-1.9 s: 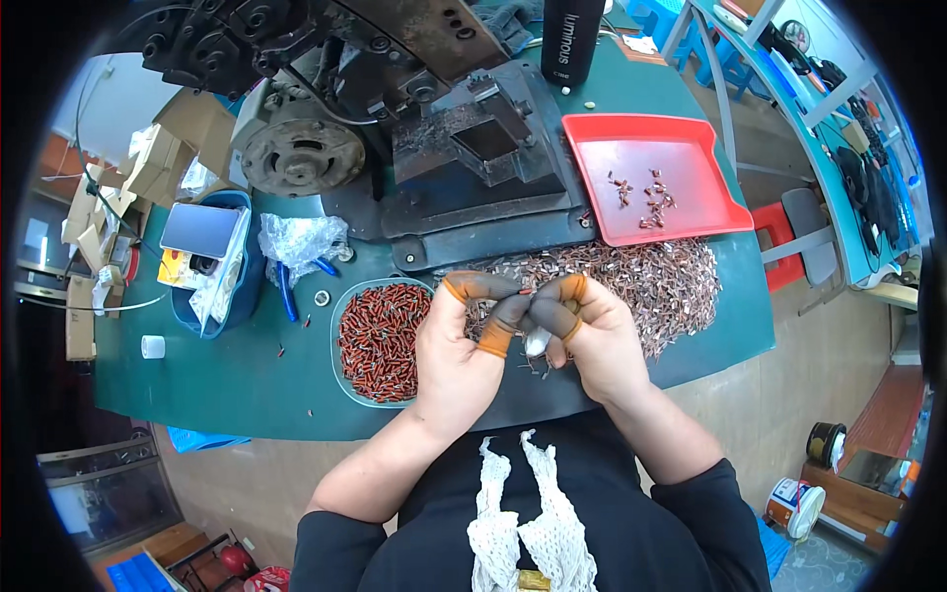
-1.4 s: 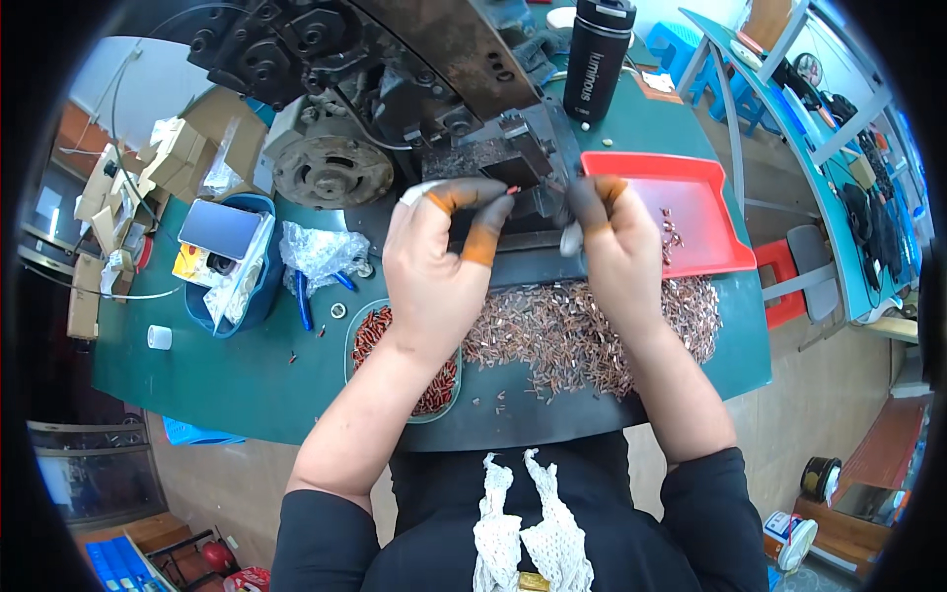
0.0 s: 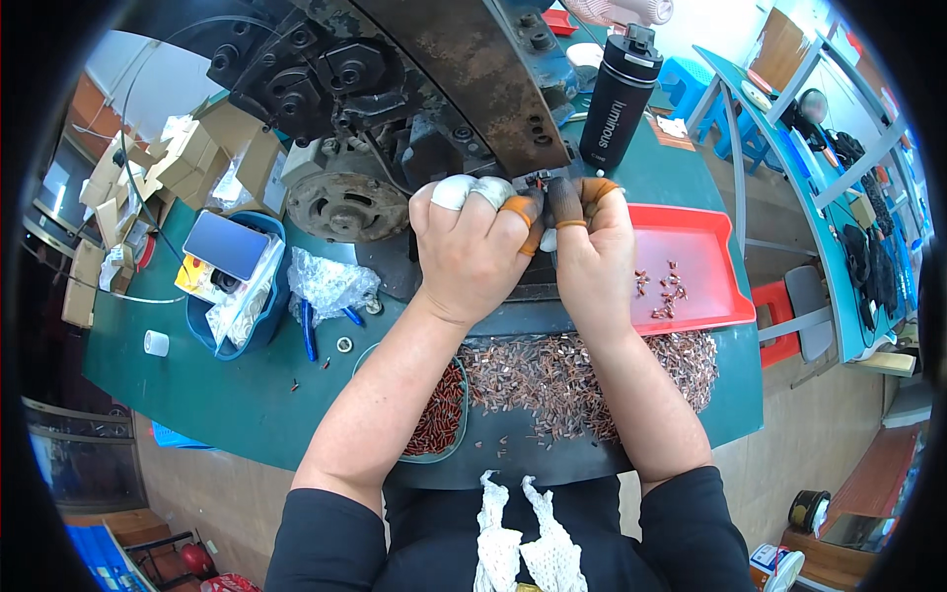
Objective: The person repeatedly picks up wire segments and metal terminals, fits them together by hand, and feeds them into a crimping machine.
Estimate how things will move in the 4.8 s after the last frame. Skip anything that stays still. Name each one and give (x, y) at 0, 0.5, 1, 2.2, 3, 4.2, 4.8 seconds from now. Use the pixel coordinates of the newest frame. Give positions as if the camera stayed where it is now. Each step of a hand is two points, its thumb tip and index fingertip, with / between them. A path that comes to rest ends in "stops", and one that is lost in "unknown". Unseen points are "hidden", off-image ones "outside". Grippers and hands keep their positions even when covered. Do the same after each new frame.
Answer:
small red wire segment: (539, 185) (570, 226) hidden hidden hidden hidden hidden
small red wire segment: hidden hidden hidden hidden (457, 388) (542, 184) (543, 182)
left hand: (527, 217)/(524, 207) (499, 279)/(497, 259) (432, 383)/(422, 372) (514, 441)/(505, 423) (459, 404)/(443, 385) (522, 211)/(516, 205) (527, 212)/(517, 213)
right hand: (560, 197)/(559, 193) (587, 236)/(587, 232) (621, 346)/(631, 331) (528, 418)/(542, 424) (564, 487)/(562, 469) (562, 184)/(562, 175) unknown

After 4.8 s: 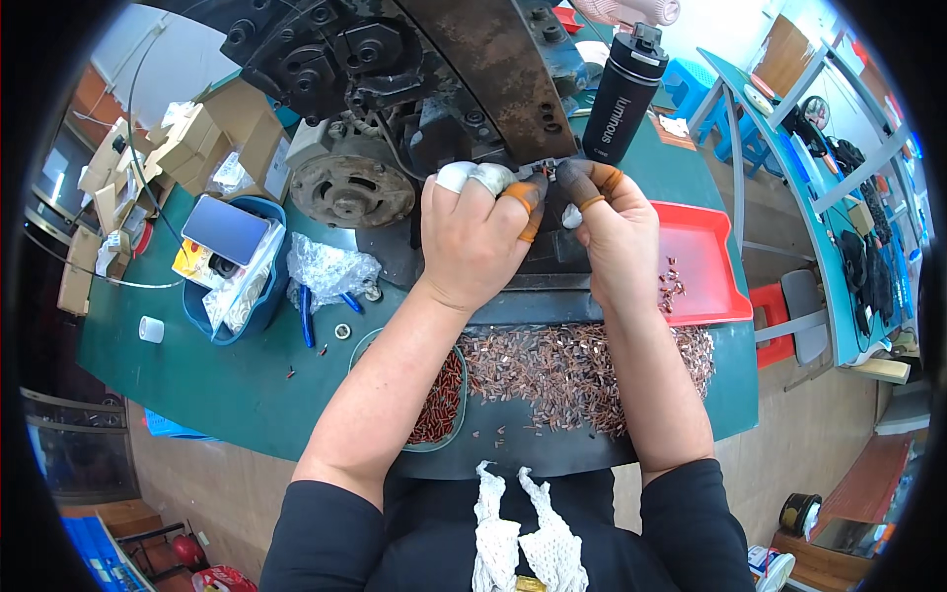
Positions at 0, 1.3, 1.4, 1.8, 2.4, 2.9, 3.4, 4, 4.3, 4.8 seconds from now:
small red wire segment: hidden hidden hidden hidden (524, 394) (517, 401) (505, 390) (533, 201) (536, 176) (542, 173)
left hand: (528, 201)/(519, 201) (446, 374)/(431, 347) (445, 370)/(432, 349) (449, 374)/(453, 357) (514, 406)/(509, 380) (508, 413)/(501, 397) (503, 403)/(492, 387) (514, 220)/(511, 204) (517, 201)/(510, 193) (522, 201)/(524, 195)

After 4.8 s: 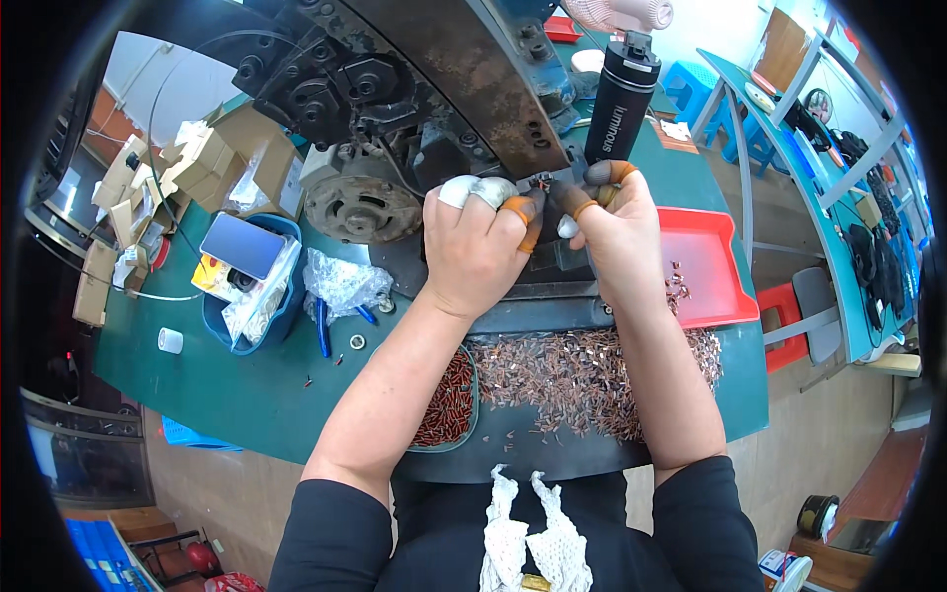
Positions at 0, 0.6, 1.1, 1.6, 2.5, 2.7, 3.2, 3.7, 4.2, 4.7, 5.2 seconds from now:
small red wire segment: hidden hidden hidden hidden (512, 418) (506, 415) (500, 394) (487, 396) (491, 395) stops
left hand: (525, 213)/(526, 207) (522, 230)/(528, 211) (450, 384)/(438, 362) (444, 400)/(447, 384) (502, 428)/(494, 418) (496, 428)/(489, 416) (493, 407)/(483, 394) (478, 403)/(469, 395) (483, 406)/(474, 396) stops
right hand: (559, 190)/(585, 171) (559, 202)/(589, 167) (647, 330)/(661, 300) (476, 398)/(478, 384) (578, 441)/(568, 433) (570, 440)/(572, 433) (575, 436)/(574, 426) (559, 443)/(558, 429) (562, 438)/(558, 426) (564, 440)/(571, 430) (563, 443)/(570, 433)

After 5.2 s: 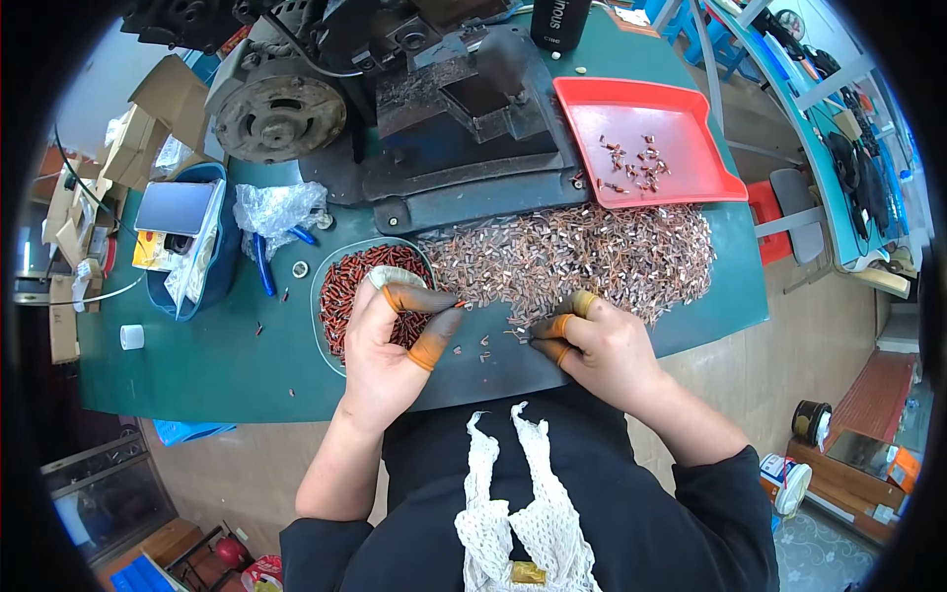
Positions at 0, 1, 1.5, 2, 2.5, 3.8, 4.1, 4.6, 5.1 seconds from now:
small red wire segment: (460, 303) (475, 60) (484, 50) (481, 51) (480, 48) hidden hidden hidden hidden
small red wire segment: hidden hidden hidden hidden hidden hidden hidden (422, 287) (460, 311)
left hand: (452, 319)/(440, 305) (467, 90)/(454, 76) (472, 86)/(457, 77) (471, 86)/(456, 79) (472, 87)/(457, 78) (395, 293)/(386, 279) (411, 287)/(400, 273) (407, 303)/(408, 280) (456, 326)/(445, 300)
right hand: (548, 347)/(554, 334) (504, 52)/(518, 31) (512, 51)/(519, 29) (503, 51)/(514, 31) (498, 50)/(516, 32) (555, 244)/(555, 209) (490, 281)/(486, 253) (432, 291)/(431, 288) (513, 334)/(513, 321)

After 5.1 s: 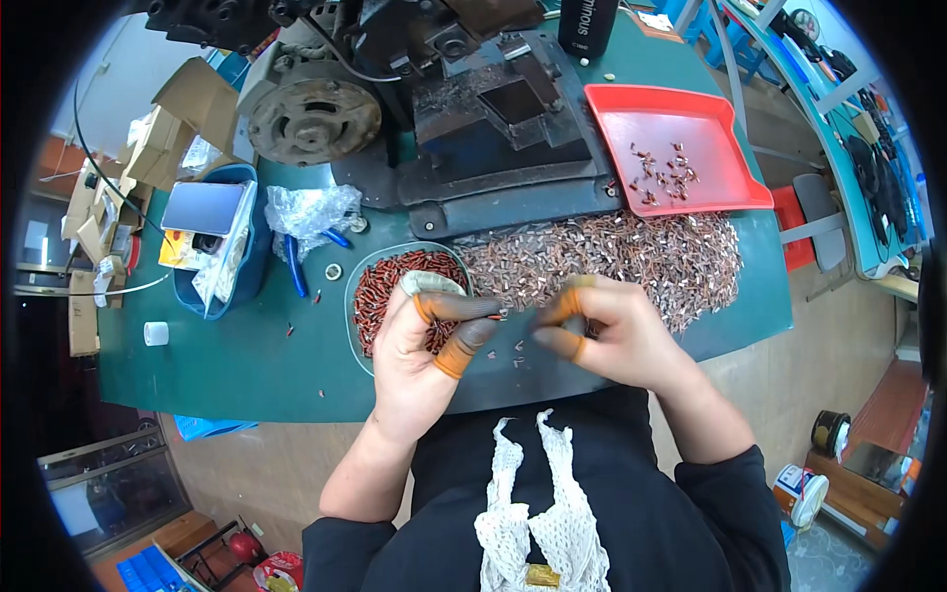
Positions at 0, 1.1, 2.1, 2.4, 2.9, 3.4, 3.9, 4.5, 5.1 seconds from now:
small red wire segment: (497, 317) (513, 89) (516, 56) (515, 58) (511, 59) (512, 63) (426, 119) (504, 229) (571, 251)
left hand: (494, 331)/(483, 305) (495, 116)/(488, 103) (504, 92)/(494, 87) (504, 96)/(496, 86) (472, 191)/(466, 181) (441, 294)/(428, 275) (447, 297)/(432, 282) (494, 250)/(496, 215) (555, 258)/(563, 232)
right hand: (547, 340)/(548, 327) (550, 60)/(552, 65) (531, 64)/(544, 66) (532, 66)/(539, 63) (526, 66)/(538, 58) (524, 67)/(525, 63) (465, 110)/(465, 97) (522, 240)/(520, 221) (594, 263)/(594, 247)

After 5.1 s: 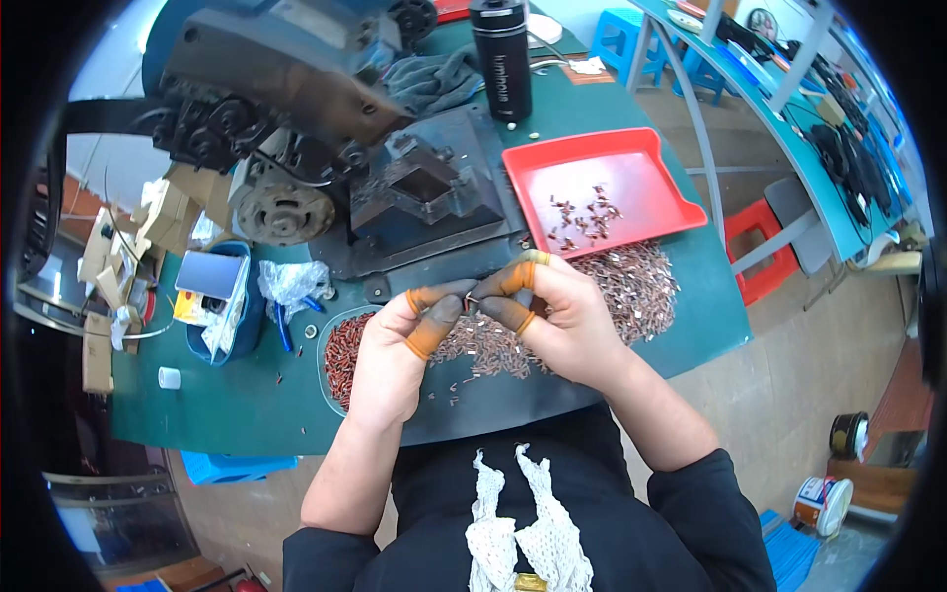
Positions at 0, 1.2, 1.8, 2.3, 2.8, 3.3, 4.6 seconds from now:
small red wire segment: (469, 300) hidden hidden hidden (503, 302) hidden hidden
left hand: (455, 308)/(463, 286) (499, 298)/(503, 283) (486, 311)/(485, 295) (497, 308)/(494, 289) (496, 319)/(494, 288) (371, 334)/(369, 315) (430, 360)/(419, 330)
right hand: (492, 309)/(489, 295) (520, 306)/(520, 294) (502, 320)/(506, 309) (511, 315)/(514, 303) (515, 313)/(515, 301) (598, 246)/(603, 241) (448, 327)/(448, 326)

